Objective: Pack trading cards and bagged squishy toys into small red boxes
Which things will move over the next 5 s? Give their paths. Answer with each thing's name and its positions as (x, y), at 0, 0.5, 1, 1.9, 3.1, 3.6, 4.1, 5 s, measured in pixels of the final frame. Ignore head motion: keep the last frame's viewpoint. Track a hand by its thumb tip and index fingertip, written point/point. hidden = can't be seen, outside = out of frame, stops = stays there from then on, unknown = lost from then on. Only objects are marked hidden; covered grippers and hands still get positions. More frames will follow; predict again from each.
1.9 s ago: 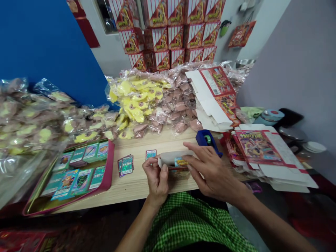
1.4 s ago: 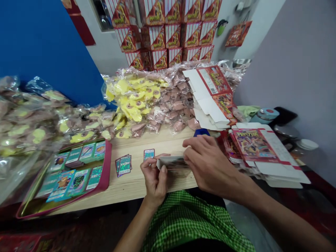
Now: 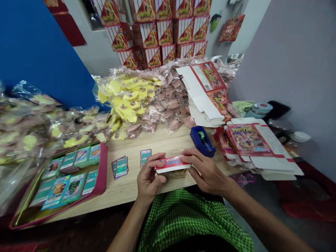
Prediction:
small red printed box: (173, 167) (174, 166) (170, 162) (179, 161) (183, 156) (102, 134) (89, 138) (89, 138)
small red printed box: (250, 140) (250, 140) (250, 140) (250, 140) hidden hidden (263, 133) (172, 172)
left hand: (164, 172)/(164, 166) (163, 170)/(169, 165) (164, 167)/(172, 162) (173, 167)/(179, 162) (185, 160)/(183, 147) (92, 134)/(90, 132) unknown
right hand: (190, 167)/(181, 163) (188, 169)/(184, 172) (208, 152)/(202, 148) (207, 165)/(204, 166) (175, 165)/(187, 144) unknown

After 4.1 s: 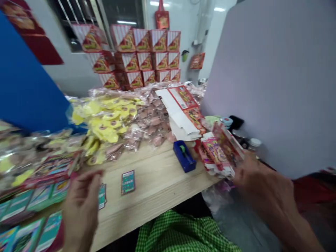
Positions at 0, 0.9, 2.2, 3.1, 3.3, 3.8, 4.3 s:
small red printed box: (229, 143) (158, 193) (159, 236) (148, 197) (158, 179) (159, 178) (162, 180)
right hand: (232, 163)/(225, 149) (164, 179)/(160, 177) (160, 201)/(163, 205) (188, 169)/(182, 165) (191, 159)/(190, 161) (194, 172)/(193, 176) (158, 185)/(158, 162)

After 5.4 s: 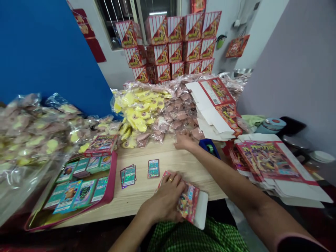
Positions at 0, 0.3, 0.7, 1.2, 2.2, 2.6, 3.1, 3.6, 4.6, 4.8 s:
small red printed box: (185, 200) (183, 191) (178, 185) (172, 180) (183, 182) (182, 190) (182, 190) (182, 190) (182, 190) (184, 182)
bagged brown squishy toy: (182, 137) (181, 153) (179, 157) (197, 161) (188, 171) hidden hidden hidden hidden hidden
teal trading card: (153, 168) (153, 168) (153, 168) (153, 168) (153, 168) (153, 168) (153, 168) (152, 167) (179, 156) hidden
teal trading card: (129, 176) (129, 176) (129, 176) (129, 176) (129, 176) (129, 176) (129, 176) (128, 172) (173, 161) hidden
left hand: (183, 226)/(185, 190) (189, 216)/(181, 178) (185, 201)/(177, 176) (177, 196)/(167, 169) (193, 196)/(173, 162) (155, 171)/(147, 164) (133, 179)/(131, 176) (136, 180)/(132, 174) (173, 159)/(166, 154) (185, 163)/(180, 155)
right hand: (175, 144)/(176, 136) (175, 147)/(178, 143) (178, 155)/(180, 150) (191, 156)/(185, 155) (199, 174)/(185, 170) (162, 167)/(160, 165) unknown

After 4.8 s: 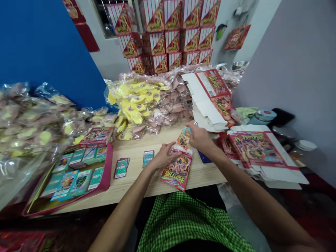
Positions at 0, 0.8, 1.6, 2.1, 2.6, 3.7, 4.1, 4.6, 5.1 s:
small red printed box: (177, 169) (174, 165) (173, 165) (172, 159) (174, 158) (175, 161) (188, 172) (188, 170) (188, 167)
left hand: (179, 153)/(175, 146) (168, 162)/(171, 158) (166, 164)/(170, 165) (166, 162)/(157, 151) (164, 156)/(162, 147) (169, 167)/(172, 160) (176, 176)/(184, 173) (179, 177)/(187, 173) (181, 175)/(185, 173)

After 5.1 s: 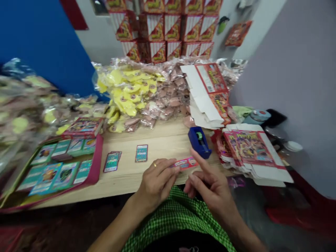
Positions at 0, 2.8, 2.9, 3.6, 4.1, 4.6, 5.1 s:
small red printed box: (184, 165) (67, 125) stops
small red printed box: (253, 148) (170, 158) (165, 156) (167, 172) (173, 200) (170, 202) (169, 205)
left hand: (176, 173)/(181, 171) (170, 172)/(170, 154) (169, 168)/(171, 152) (168, 165)/(165, 160) (155, 174)/(159, 177) (154, 180)/(153, 169) (158, 180)/(159, 173)

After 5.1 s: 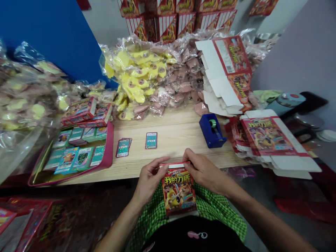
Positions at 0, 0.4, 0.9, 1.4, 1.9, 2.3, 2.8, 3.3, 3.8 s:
small red printed box: (178, 190) (176, 193) (177, 148) (180, 146) (183, 147) (182, 147) (182, 146) (184, 148) (173, 147)
left hand: (169, 166)/(169, 159) (168, 175)/(169, 171) (172, 150)/(178, 145) (174, 152)/(179, 147) (174, 155)/(178, 153) (177, 153)/(184, 146) (174, 154)/(180, 149) (177, 158)/(185, 152) (171, 139)/(170, 141)
right hand: (184, 163)/(185, 165) (186, 172)/(183, 175) (218, 135)/(219, 138) unknown

